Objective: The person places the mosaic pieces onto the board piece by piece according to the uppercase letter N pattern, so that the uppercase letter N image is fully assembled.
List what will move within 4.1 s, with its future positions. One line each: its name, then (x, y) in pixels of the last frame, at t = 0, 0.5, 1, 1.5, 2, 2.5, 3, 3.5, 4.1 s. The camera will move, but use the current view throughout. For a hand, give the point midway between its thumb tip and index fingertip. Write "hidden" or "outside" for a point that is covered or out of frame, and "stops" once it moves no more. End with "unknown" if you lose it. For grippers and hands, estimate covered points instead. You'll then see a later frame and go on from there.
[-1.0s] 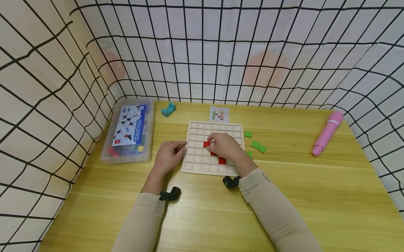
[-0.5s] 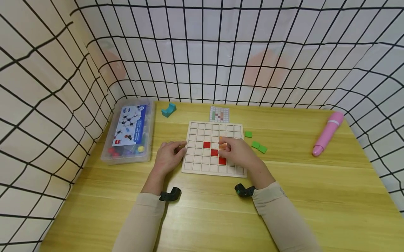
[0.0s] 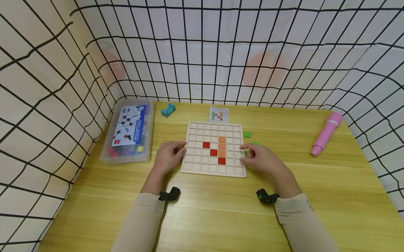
green square tile: (247, 153) (247, 153) (248, 155) (249, 155) (249, 154) (236, 147) (218, 143) (205, 141) (200, 138)
right hand: (242, 155) (252, 158) (252, 156) (252, 156) (253, 154) (239, 148) (221, 144) (209, 141) (204, 137)

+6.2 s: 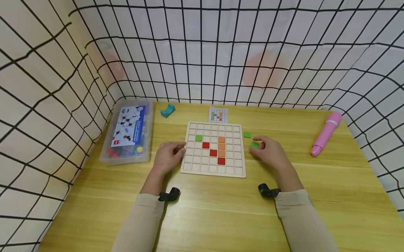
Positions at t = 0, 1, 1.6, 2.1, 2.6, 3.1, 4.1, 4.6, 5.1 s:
green square tile: hidden (262, 149) (261, 149) (261, 148) (254, 144) (240, 145) (212, 148) (200, 146) (198, 145)
right hand: (253, 144) (264, 150) (265, 150) (265, 149) (256, 145) (244, 147) (215, 149) (204, 146) (202, 144)

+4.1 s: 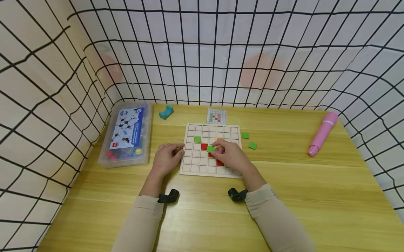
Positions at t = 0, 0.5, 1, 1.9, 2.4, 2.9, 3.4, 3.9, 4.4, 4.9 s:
green square tile: (211, 149) (199, 147) stops
right hand: (214, 150) (202, 147) (201, 145) (211, 148) (236, 146) (252, 144) (256, 146) stops

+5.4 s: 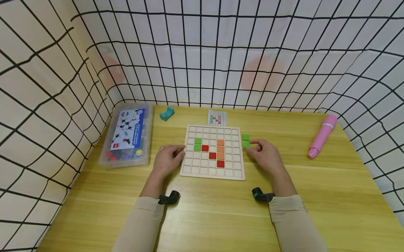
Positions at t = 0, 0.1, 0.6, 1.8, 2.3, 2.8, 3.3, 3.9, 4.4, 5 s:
green square tile: (246, 144) (243, 144) (228, 148) (201, 154) (196, 154) stops
right hand: (250, 145) (247, 146) (233, 150) (205, 156) (201, 154) (202, 153) (215, 148) (238, 140) (247, 136) (250, 137)

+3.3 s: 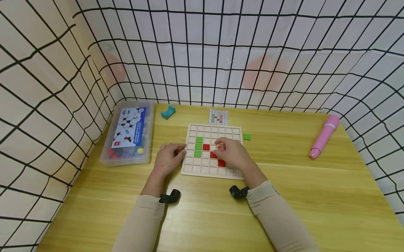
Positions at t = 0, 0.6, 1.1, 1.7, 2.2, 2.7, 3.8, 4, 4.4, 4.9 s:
green square tile: (247, 137) (247, 137) (248, 136) (247, 137) (247, 137) (248, 137) (244, 140) (240, 143) (229, 149) (217, 156)
right hand: (216, 148) (239, 140) (248, 135) (251, 136) (251, 137) (251, 137) (247, 141) (244, 144) (233, 151) (220, 158)

